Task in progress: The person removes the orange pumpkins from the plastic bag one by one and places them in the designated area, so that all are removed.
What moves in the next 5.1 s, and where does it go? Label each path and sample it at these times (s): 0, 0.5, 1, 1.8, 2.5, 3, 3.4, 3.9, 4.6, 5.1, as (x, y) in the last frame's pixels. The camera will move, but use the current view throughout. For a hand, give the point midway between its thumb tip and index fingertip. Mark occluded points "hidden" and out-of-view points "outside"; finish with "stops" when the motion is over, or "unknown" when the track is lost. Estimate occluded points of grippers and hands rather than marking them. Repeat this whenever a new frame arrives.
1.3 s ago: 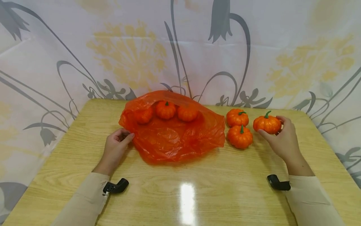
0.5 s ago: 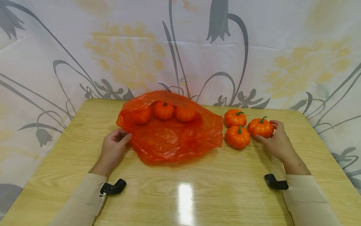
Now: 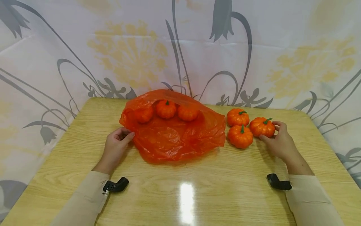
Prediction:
small orange pumpkin: (188, 112) (188, 112) (188, 112) (188, 112) (188, 112) (186, 111) (185, 112) (181, 116) (178, 119) (175, 124)
right hand: (267, 127) (266, 126) (257, 120) (196, 130) (191, 109) (186, 111) (185, 117) (181, 119) (178, 121) (176, 126)

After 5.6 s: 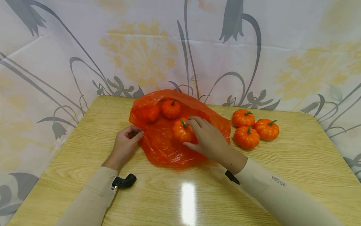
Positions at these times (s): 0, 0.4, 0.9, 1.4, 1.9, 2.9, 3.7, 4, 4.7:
small orange pumpkin: (184, 131) (194, 139) (219, 146) (240, 143) (246, 146) (245, 148) (249, 144) (251, 141) (252, 140)
small orange pumpkin: (246, 137) (246, 137) (246, 137) (246, 137) (246, 137) (252, 131) (258, 127) (259, 124) (260, 124)
right hand: (187, 134) (199, 143) (223, 151) (244, 146) (248, 148) (245, 148) (250, 144) (254, 141) (254, 140)

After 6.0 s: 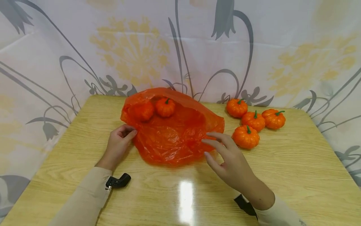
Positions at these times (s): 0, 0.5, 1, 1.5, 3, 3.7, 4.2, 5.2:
small orange pumpkin: (144, 110) (144, 110) (144, 110) (144, 110) (144, 113) (145, 114) (147, 117) (160, 126)
right hand: (204, 147) (182, 139) (159, 124) (151, 117) (148, 114) (150, 114) (151, 118) (160, 126)

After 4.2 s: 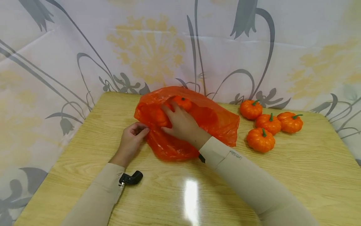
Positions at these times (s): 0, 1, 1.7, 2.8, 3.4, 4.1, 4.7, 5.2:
small orange pumpkin: (160, 116) (174, 126) (190, 130) (224, 141) (251, 137) (275, 128) (292, 126) (293, 134)
right hand: (163, 117) (174, 125) (188, 132) (225, 142) (254, 138) (279, 130) (295, 129) (294, 136)

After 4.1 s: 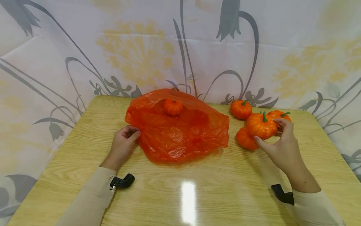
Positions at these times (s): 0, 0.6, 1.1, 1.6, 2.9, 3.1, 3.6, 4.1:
small orange pumpkin: (261, 126) (277, 124) (279, 132) (277, 136) stops
right hand: (266, 129) (282, 127) (281, 134) (278, 138) (278, 136) (281, 130) (248, 138) (194, 146)

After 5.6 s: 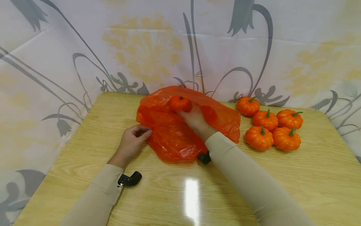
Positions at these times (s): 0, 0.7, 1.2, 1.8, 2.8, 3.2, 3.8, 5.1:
small orange pumpkin: (180, 104) (179, 105) (177, 103) (173, 107) (175, 121) (187, 127) (217, 143) (251, 149)
right hand: (183, 106) (181, 102) (179, 100) (176, 106) (180, 120) (193, 127) (224, 144) (257, 148)

